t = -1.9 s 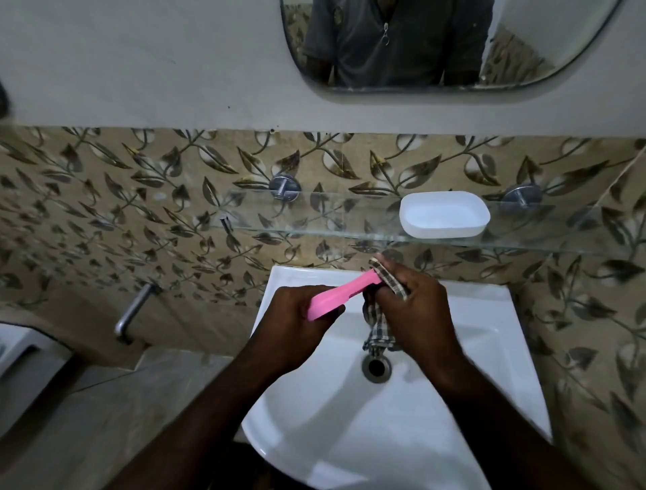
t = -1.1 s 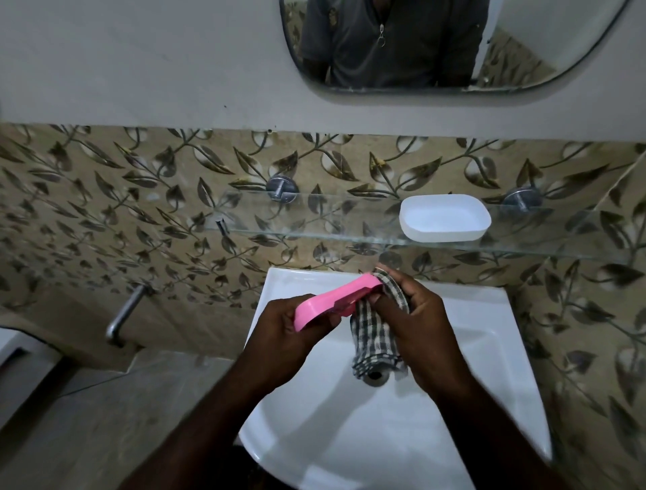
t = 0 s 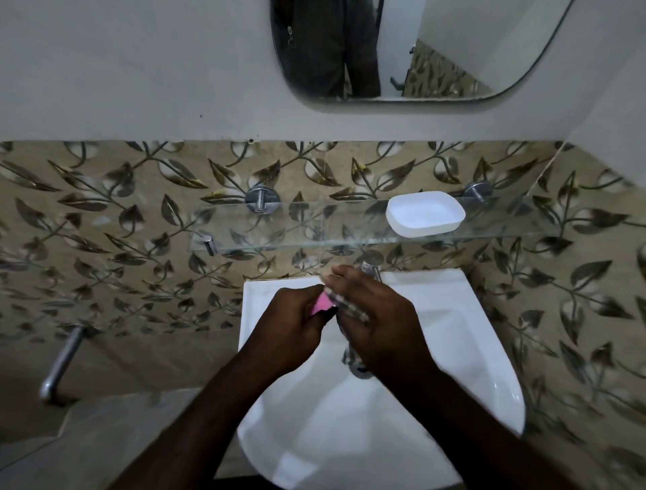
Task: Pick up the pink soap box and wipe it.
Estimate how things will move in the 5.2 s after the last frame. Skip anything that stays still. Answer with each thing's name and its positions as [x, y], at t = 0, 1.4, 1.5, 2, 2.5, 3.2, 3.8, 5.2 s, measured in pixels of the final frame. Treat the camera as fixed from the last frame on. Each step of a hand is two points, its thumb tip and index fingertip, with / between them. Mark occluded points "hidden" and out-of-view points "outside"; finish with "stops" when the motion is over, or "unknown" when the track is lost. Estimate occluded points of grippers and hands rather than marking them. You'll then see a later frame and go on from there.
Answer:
pink soap box base: [323, 303] [335, 306] [327, 309] [336, 292] [339, 298] [338, 290] [329, 290] [317, 303]
checkered cloth: [347, 311] [367, 353] [358, 354] [370, 339] [359, 310] [366, 307] [346, 319] [366, 335]
left hand: [332, 304]/[328, 317] [347, 313]/[345, 323] [343, 311]/[338, 325] [350, 299]/[345, 273] [350, 303]/[340, 311] [338, 297]/[337, 299] [342, 295]/[347, 292] [302, 257]/[315, 266]
right hand: [342, 303]/[321, 275] [358, 313]/[347, 269] [347, 317]/[331, 270] [354, 292]/[347, 274] [357, 299]/[357, 262] [367, 292]/[363, 260] [352, 294]/[345, 258] [343, 303]/[334, 288]

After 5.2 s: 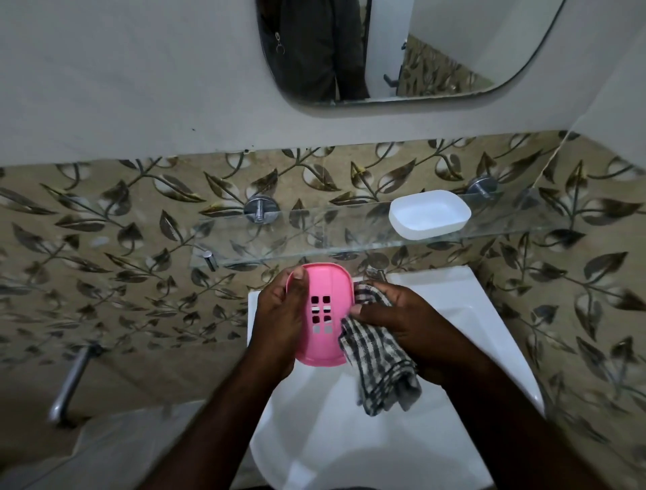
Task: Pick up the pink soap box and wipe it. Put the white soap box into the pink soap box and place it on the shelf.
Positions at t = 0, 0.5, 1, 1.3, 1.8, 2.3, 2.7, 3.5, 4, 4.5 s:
pink soap box base: [323, 314] [333, 309] [315, 300] [330, 325] [322, 270] [292, 256] [300, 253] [290, 275] [294, 278] [289, 286]
white soap box lid: [429, 215] [429, 215] [429, 215] [429, 215] [429, 215] [429, 215] [425, 208] [315, 273] [302, 258] [291, 250]
checkered cloth: [378, 359] [372, 367] [348, 401] [345, 316] [360, 300] [347, 224] [346, 212] stops
left hand: [305, 268]/[319, 276] [325, 282]/[314, 286] [348, 302]/[340, 304] [321, 284]/[358, 292] [308, 222]/[334, 238] [254, 216]/[302, 223] [261, 217]/[313, 221] [267, 234]/[330, 232] [282, 228]/[328, 226] [264, 228]/[320, 226]
right hand: [350, 314]/[339, 299] [350, 321]/[344, 307] [326, 351]/[316, 335] [346, 296]/[349, 275] [367, 271]/[368, 255] [378, 207]/[384, 190] [415, 259]/[403, 231] [339, 231]/[331, 223] [291, 254]/[316, 206] [283, 253]/[298, 207]

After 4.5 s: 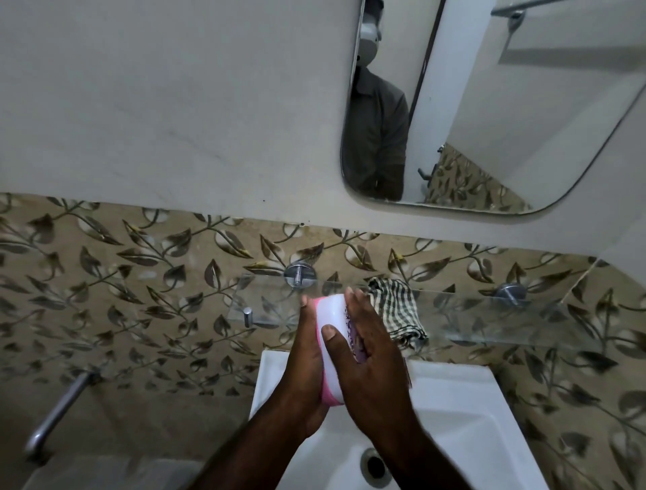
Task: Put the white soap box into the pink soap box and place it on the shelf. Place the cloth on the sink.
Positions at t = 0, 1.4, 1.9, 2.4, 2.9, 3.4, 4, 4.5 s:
pink soap box base: [322, 359] [337, 324] [345, 323] [329, 325] stops
white soap box lid: [338, 328] [339, 290] stops
checkered cloth: [397, 311] [397, 311] [395, 301] [466, 362] [529, 443] [523, 435] [493, 386] [483, 382]
left hand: [311, 299]/[360, 305] [313, 277]/[317, 273] [354, 321]/[343, 295] [444, 343]/[432, 322] [468, 366]/[453, 393] [460, 417]/[480, 391] [468, 414]/[470, 385] [446, 400]/[457, 374]
right hand: [329, 329]/[346, 286] [326, 314]/[349, 266] [391, 355]/[368, 309] [462, 329]/[441, 307] [523, 405]/[491, 386] [510, 430]/[520, 407] [481, 425]/[484, 400] [481, 410]/[481, 401]

